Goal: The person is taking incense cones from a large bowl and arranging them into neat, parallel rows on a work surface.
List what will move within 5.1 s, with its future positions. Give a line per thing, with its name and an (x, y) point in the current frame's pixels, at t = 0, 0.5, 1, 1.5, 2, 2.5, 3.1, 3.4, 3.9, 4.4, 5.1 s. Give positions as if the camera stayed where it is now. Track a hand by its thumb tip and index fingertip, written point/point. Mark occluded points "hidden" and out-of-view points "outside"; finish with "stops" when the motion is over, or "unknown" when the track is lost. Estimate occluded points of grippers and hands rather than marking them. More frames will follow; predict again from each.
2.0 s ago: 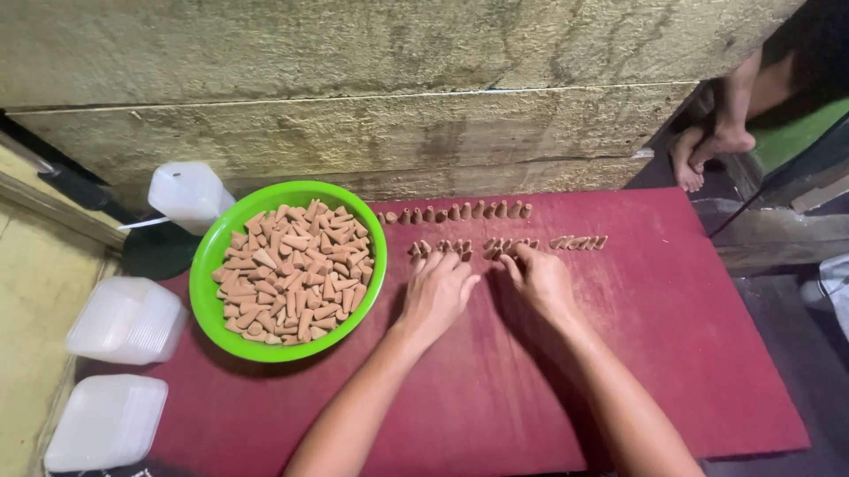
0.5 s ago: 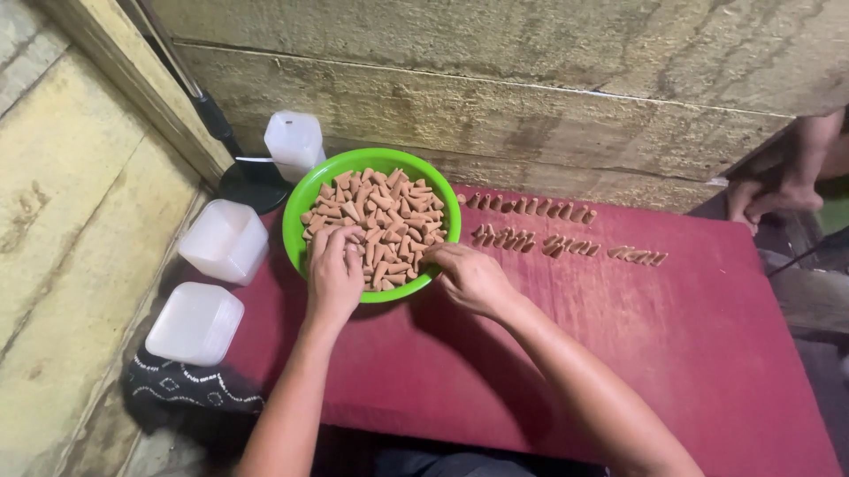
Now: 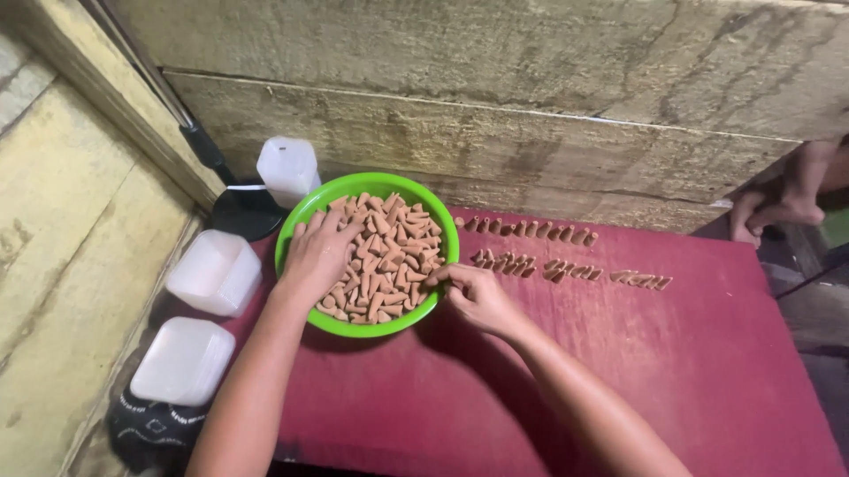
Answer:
brown incense cone: hidden hidden (408, 224) (429, 236) (540, 322) (607, 308) (595, 284) (587, 280) (584, 281) (591, 286) (577, 279)
brown incense cone: hidden hidden (335, 218) (323, 226) (381, 259) (547, 299) (579, 277) (577, 277) (574, 278) hidden hidden
left hand: (349, 248)/(360, 229) (350, 229)/(343, 221) (348, 224)/(344, 205) (331, 231)/(329, 215) (388, 267)/(387, 252) (550, 305)/(550, 297) (578, 283)/(578, 278) (575, 281)/(574, 277) (574, 282)/(571, 275) (573, 286)/(573, 271) (458, 341)/(475, 337)
right hand: (451, 291)/(429, 287) (398, 247)/(403, 236) (410, 227)/(404, 217) (430, 239)/(422, 227) (541, 326)/(532, 324) (604, 314)/(604, 304) (595, 288)/(595, 280) (590, 289)/(586, 278) (584, 289)/(584, 282) (592, 294)/(591, 283) (554, 283)/(540, 261)

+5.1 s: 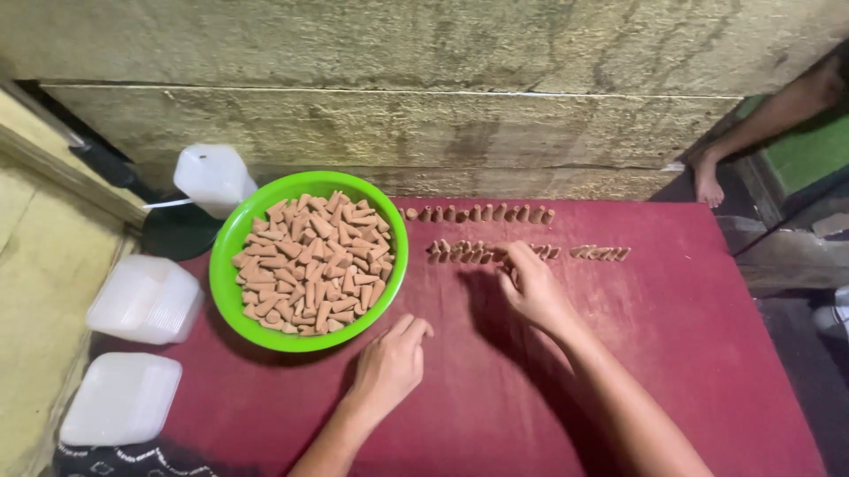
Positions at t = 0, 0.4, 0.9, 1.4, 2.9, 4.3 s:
brown incense cone: hidden hidden (357, 213) (409, 268) (565, 266) (549, 263)
brown incense cone: hidden hidden hidden (328, 241) (550, 266) (538, 263)
left hand: (410, 344)/(427, 338) (306, 282)/(319, 277) (345, 235)/(336, 233) (339, 252)/(338, 242) (552, 270)/(547, 262) (490, 313)/(486, 317)
right hand: (505, 273)/(489, 250) (369, 233)/(362, 222) (356, 215)/(356, 208) (409, 268)/(403, 253) (566, 269)/(565, 261) (581, 277)/(573, 287)

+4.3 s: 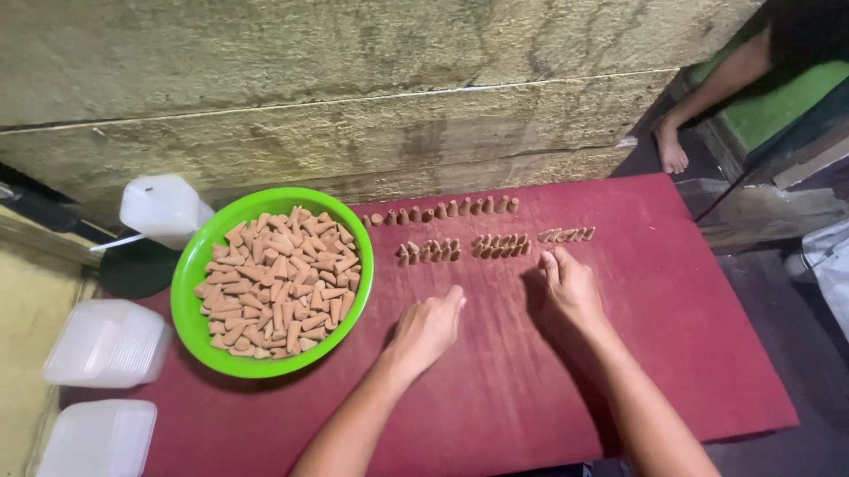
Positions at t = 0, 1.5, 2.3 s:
left hand: (459, 306)/(456, 310) (266, 287)/(261, 273) (246, 279)/(248, 264)
right hand: (543, 259)/(538, 270) (329, 262)/(328, 255) (322, 248)/(308, 242)

